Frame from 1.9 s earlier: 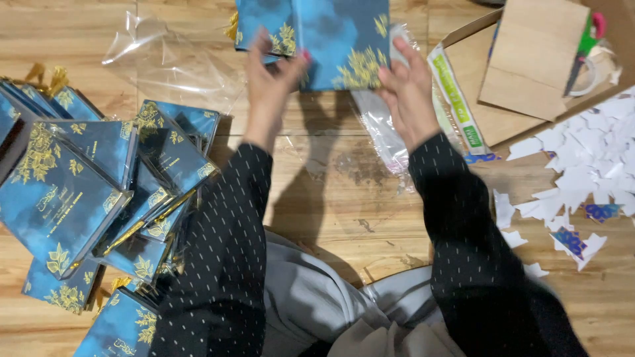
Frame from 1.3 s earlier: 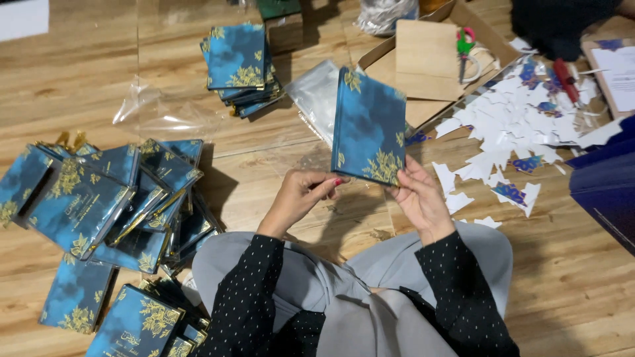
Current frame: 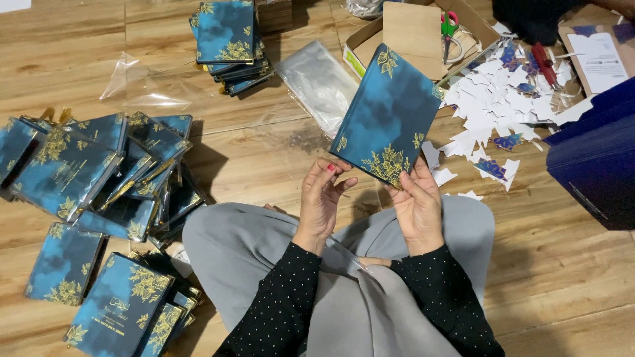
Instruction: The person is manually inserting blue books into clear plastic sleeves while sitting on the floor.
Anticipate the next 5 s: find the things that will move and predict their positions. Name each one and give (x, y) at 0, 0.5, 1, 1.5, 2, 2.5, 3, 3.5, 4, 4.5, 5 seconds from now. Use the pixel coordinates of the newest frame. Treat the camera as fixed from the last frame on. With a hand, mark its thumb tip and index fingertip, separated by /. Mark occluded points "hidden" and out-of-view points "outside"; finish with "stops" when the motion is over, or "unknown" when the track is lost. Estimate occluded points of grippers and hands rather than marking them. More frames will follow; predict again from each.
blue book with gold leaves and tassel: (387, 116) (413, 110) (401, 152) (427, 236) (377, 170) (381, 190) (344, 152) (343, 162) (348, 154) (348, 157) (343, 149)
left hand: (331, 165)/(334, 171) (322, 157)/(322, 159) (309, 163)/(351, 170) (326, 193)/(346, 165) (332, 195)/(345, 193) (338, 192)/(344, 184) (302, 165)/(299, 132) (328, 156)/(330, 144) (320, 134)/(319, 149) (318, 144)/(311, 133) (319, 138)/(308, 129)
right hand: (403, 173)/(407, 152) (423, 167)/(429, 147) (410, 191)/(423, 169) (425, 211)/(432, 202) (392, 201)/(396, 178) (386, 173)/(388, 167) (368, 173)/(371, 156) (361, 163)/(379, 119) (364, 169)/(349, 165) (364, 168)/(365, 160) (363, 166)/(362, 162)

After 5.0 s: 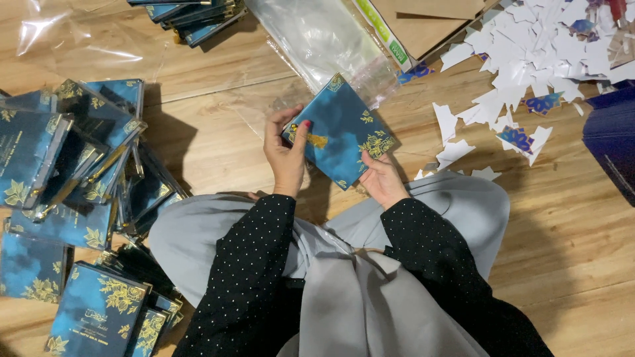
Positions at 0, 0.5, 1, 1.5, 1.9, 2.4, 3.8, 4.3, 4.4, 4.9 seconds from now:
blue book with gold leaves and tassel: (339, 131) (372, 127) (403, 119) (380, 136) (370, 148) (336, 162) (372, 153) (360, 170) (362, 168) (357, 171)
clear plastic sleeve: (273, 107) (273, 107) (287, 115) (268, 115) (261, 114) stops
left hand: (308, 121)/(293, 109) (358, 139)/(343, 124) (332, 170)/(314, 143) (306, 153)/(300, 152) (307, 141)/(334, 176) (306, 139)/(305, 134) (310, 158)/(304, 157) (309, 162)/(305, 158) (311, 164)/(304, 158) (300, 158)/(295, 157)
right hand: (364, 148)/(363, 142) (354, 141)/(406, 134) (405, 136)/(409, 129) (374, 151)/(419, 135) (358, 159)/(429, 124) (363, 170)/(379, 156) (403, 153)/(414, 154) (393, 159)/(394, 157) stops

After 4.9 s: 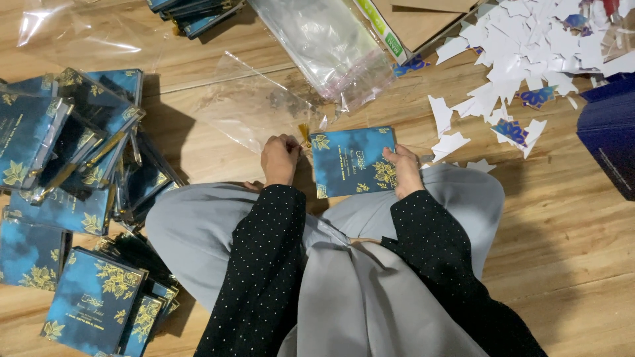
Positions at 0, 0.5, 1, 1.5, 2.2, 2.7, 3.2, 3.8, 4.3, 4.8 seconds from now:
blue book with gold leaves and tassel: (354, 162) (354, 163) (364, 150) (368, 138) (354, 162) (409, 161) (402, 144) (408, 149) (385, 135) (384, 127)
clear plastic sleeve: (256, 105) (255, 107) (260, 107) (259, 103) (257, 105) (268, 108) (296, 118) (293, 146) (296, 128) (199, 46)
left hand: (297, 148)/(293, 147) (293, 144)/(293, 144) (300, 150)/(294, 150) (299, 151)/(293, 150) (294, 147)/(294, 147) (301, 144)/(302, 142) (343, 150)/(345, 150) (380, 161)/(352, 144) (282, 124)/(284, 115) (198, 55)/(189, 39)
right hand: (387, 150)/(391, 146) (382, 150)/(386, 145) (389, 143)/(401, 140) (391, 144)/(393, 142) (384, 147)/(385, 144) (397, 149)/(370, 141) (378, 157)/(364, 160) (375, 142)/(356, 145) (377, 137)/(350, 134) (406, 127)/(394, 130)

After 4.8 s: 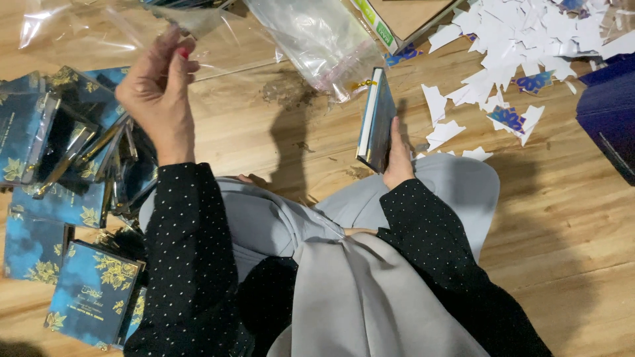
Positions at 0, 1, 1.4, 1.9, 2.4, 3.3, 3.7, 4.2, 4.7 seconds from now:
blue book with gold leaves and tassel: (377, 119) (360, 148) (358, 142) (340, 158) (338, 162) (352, 139) (354, 135) (354, 131) (350, 130)
clear plastic sleeve: (184, 40) (282, 101) (188, 41) (259, 91) (267, 92) (250, 124) (251, 113) (254, 97) (268, 88)
left hand: (182, 49)/(173, 33) (296, 129)/(303, 118) (174, 55)/(169, 66) (291, 131)/(287, 128) (290, 137)/(290, 134) (304, 140)/(307, 134) (305, 147)/(306, 126) (305, 145)/(304, 117) (301, 140)/(299, 112)
right hand: (397, 118)/(388, 122) (385, 126)/(393, 137) (389, 124)/(392, 122) (364, 135)/(368, 140) (363, 135)/(365, 141) (380, 123)/(378, 133) (383, 122)/(381, 133) (381, 124)/(381, 132) (374, 126)/(377, 130)

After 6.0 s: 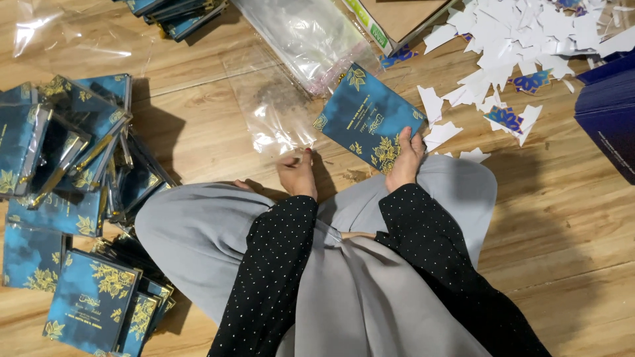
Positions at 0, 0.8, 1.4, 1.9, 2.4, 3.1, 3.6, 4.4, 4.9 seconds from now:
blue book with gold leaves and tassel: (370, 117) (367, 121) (343, 153) (337, 167) (351, 149) (368, 123) (357, 120) stops
clear plastic sleeve: (273, 104) (225, 130) (231, 134) (242, 116) (235, 143) (229, 135) (238, 128) (250, 128) (234, 133)
left hand: (309, 152)/(294, 162) (266, 143)/(269, 140) (286, 144)/(274, 144) (276, 143)/(275, 144) (286, 157)/(277, 144) (280, 150)/(276, 148) (281, 145)/(279, 144) (282, 148)/(273, 129) (276, 146)/(276, 150)
right hand: (405, 123)/(400, 122) (404, 125)/(401, 124) (372, 132)/(368, 137) (364, 141)/(362, 145) (385, 132)/(380, 135) (402, 122)/(396, 124) (362, 131)/(398, 111) (301, 147)/(300, 144) (361, 148)/(403, 114)

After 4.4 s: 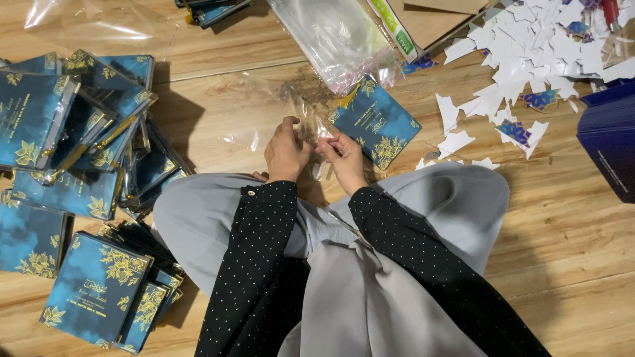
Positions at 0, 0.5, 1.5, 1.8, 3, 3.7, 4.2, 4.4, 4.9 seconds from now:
blue book with gold leaves and tassel: (375, 121) (376, 124) (354, 127) (399, 112) (354, 153) (355, 143) (350, 139) stops
clear plastic sleeve: (273, 121) (258, 126) (258, 132) (260, 110) (250, 112) (255, 115) (269, 94) (267, 94) (267, 88)
left hand: (304, 144)/(296, 124) (298, 142)/(299, 145) (313, 148)/(315, 136) (301, 129)/(300, 129) (297, 132)/(301, 116) (302, 148)/(303, 128) (294, 144)/(297, 123) (298, 143)/(299, 122) (302, 130)/(307, 111)
right hand: (321, 144)/(321, 141) (381, 149)/(423, 119) (363, 147)/(373, 151) (422, 122)/(424, 123) (378, 134)/(379, 132) (379, 133)/(382, 132) (376, 137)/(381, 130) (373, 137)/(380, 127) (370, 134)/(377, 123)

